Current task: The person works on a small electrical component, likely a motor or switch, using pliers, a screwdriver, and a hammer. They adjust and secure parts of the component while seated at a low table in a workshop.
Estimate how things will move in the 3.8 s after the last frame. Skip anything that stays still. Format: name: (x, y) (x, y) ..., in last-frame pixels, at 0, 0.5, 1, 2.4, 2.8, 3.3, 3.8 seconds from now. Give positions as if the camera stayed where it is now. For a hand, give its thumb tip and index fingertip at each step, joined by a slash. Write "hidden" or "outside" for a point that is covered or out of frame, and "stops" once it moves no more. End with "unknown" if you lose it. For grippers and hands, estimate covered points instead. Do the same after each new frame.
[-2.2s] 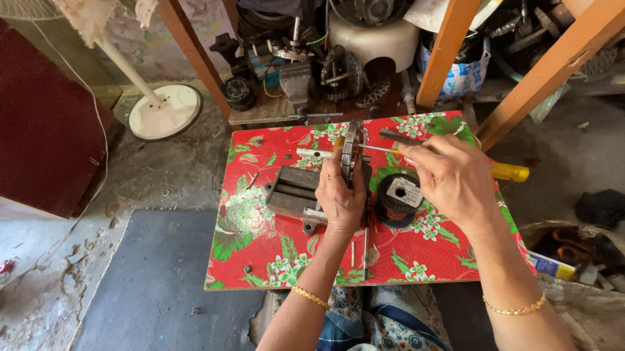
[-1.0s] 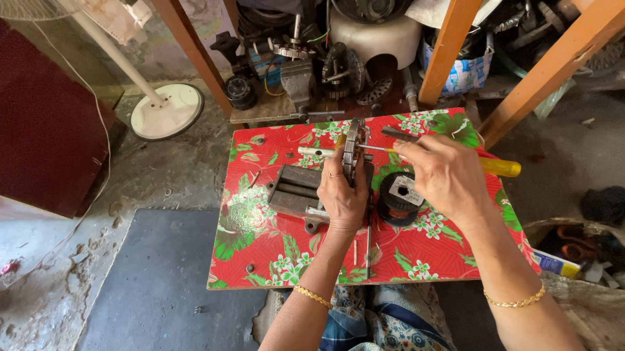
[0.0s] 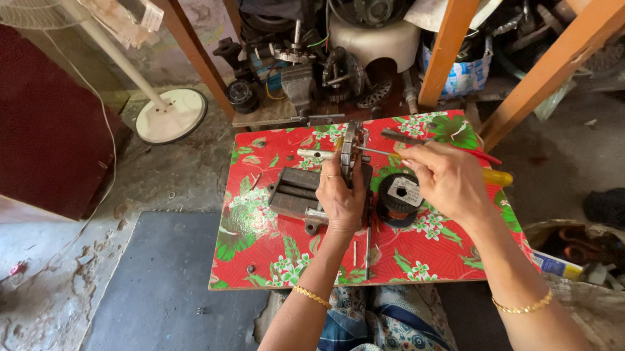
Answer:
yellow-handled screwdriver: (451, 168) (450, 174) (447, 180) (448, 171) (454, 155) (446, 173) (450, 190)
right hand: (411, 162)/(401, 151) (408, 168)/(394, 155) (396, 169)/(390, 158) (403, 161)/(393, 154) (411, 157)/(395, 148) (406, 164)/(403, 157) (402, 180)/(399, 173)

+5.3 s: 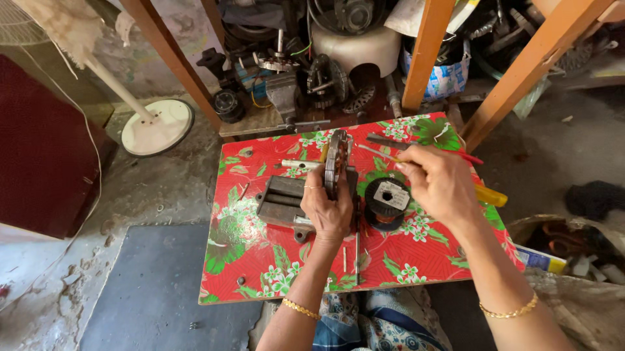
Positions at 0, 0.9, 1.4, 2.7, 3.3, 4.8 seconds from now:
yellow-handled screwdriver: (447, 178) (430, 169) (419, 167) (457, 156) (463, 143) hidden
left hand: (340, 174)/(326, 165) (339, 180)/(325, 155) (338, 178)/(322, 154) (352, 173)/(339, 152) (347, 182)/(334, 161) (345, 183)/(329, 161)
right hand: (404, 165)/(401, 159) (382, 167)/(374, 159) (383, 170)/(370, 161) (390, 160)/(382, 149) (393, 157)/(378, 154) (419, 150)/(414, 141)

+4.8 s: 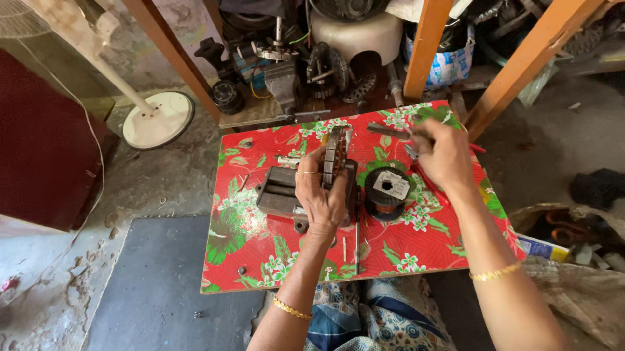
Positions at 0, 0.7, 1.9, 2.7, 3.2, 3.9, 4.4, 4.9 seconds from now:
wooden-handled hammer: (324, 142) (324, 142) (324, 142) (324, 142) (324, 142) (313, 165) (312, 160) (254, 202)
left hand: (342, 171)/(325, 149) (324, 193)/(311, 171) (313, 199)/(313, 196) (304, 185)/(297, 173) (315, 218)/(308, 193) (325, 216)/(318, 187) (322, 205)/(317, 180) (239, 193)/(235, 199)
right hand: (417, 137)/(412, 128) (367, 157)/(367, 147) (345, 185)/(349, 185) (366, 155)/(364, 162) (368, 170)/(359, 153) (364, 172)/(355, 155) (366, 167)/(359, 146) (374, 156)/(380, 129)

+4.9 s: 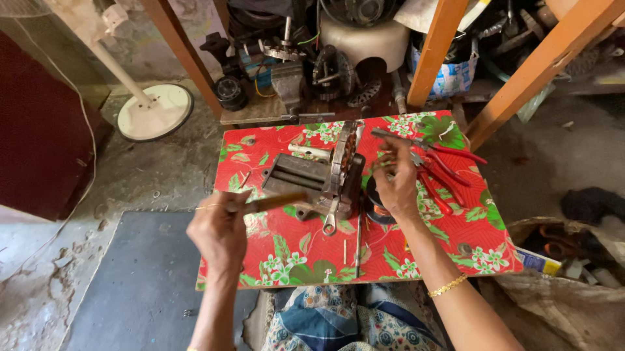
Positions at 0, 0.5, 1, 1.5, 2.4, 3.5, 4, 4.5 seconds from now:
wooden-handled hammer: (262, 204) (335, 199) (390, 150) (388, 162) (379, 169) (389, 157) (391, 114) (392, 117)
round motor stator with copper windings: (343, 159) (343, 159) (337, 152) (338, 154) (342, 150) stops
left hand: (242, 195)/(238, 200) (333, 168)/(310, 141) (347, 148)/(331, 151) (346, 147)/(331, 155) (348, 150)/(333, 157) stops
right hand: (378, 166)/(385, 140) (344, 217)/(338, 198) (397, 164)/(401, 137) (391, 172)/(397, 152) (381, 187)/(388, 168) (392, 170)/(398, 153) (396, 124)/(394, 109) (392, 125)/(394, 106)

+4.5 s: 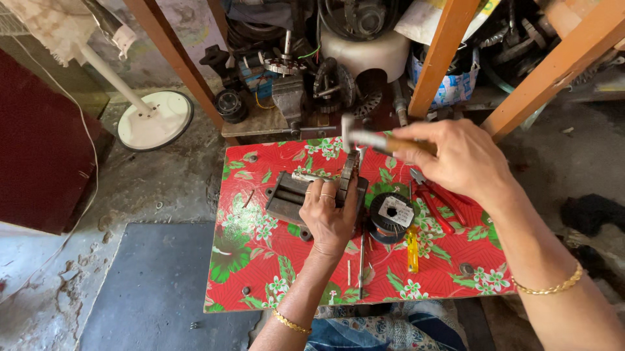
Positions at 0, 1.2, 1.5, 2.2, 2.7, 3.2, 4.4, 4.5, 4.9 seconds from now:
wooden-handled hammer: (397, 144) (384, 177) (367, 163) (369, 169) (400, 174) (418, 217) (408, 210) (406, 210) (403, 216)
left hand: (353, 183)/(340, 186) (355, 186)/(341, 190) (354, 185)/(341, 189) (353, 184)/(341, 188) (355, 185)/(340, 191) (362, 206)/(335, 182) (349, 206)/(338, 186) stops
right hand: (398, 156)/(399, 135) (390, 185)/(384, 162) (384, 173)/(375, 150) (381, 179)/(384, 164) (411, 184)/(408, 164) (402, 231)/(405, 223) (392, 208)/(398, 192) (388, 208)/(397, 191) (382, 219)/(393, 201)

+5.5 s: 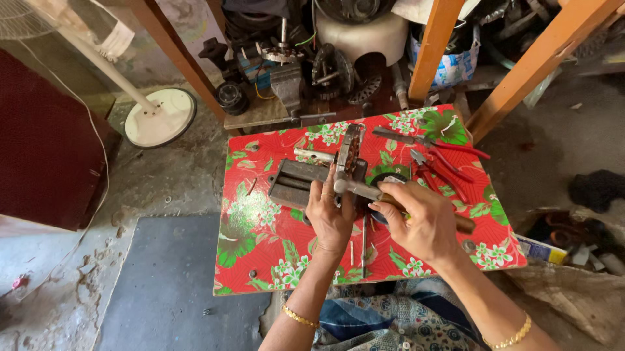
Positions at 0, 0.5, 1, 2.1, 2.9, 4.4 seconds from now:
wooden-handled hammer: (393, 200) (391, 203) (391, 201) (415, 173) (418, 197) (418, 197)
left hand: (343, 188)/(331, 163) (345, 185)/(331, 165) (344, 185)/(331, 164) (348, 188)/(333, 168) (350, 202)/(327, 186) (359, 210)/(363, 201)
right hand: (373, 203)/(382, 183) (390, 209)/(389, 202) (388, 206)/(390, 194) (412, 158)/(417, 154) (356, 192)/(359, 183) (382, 194)/(381, 189)

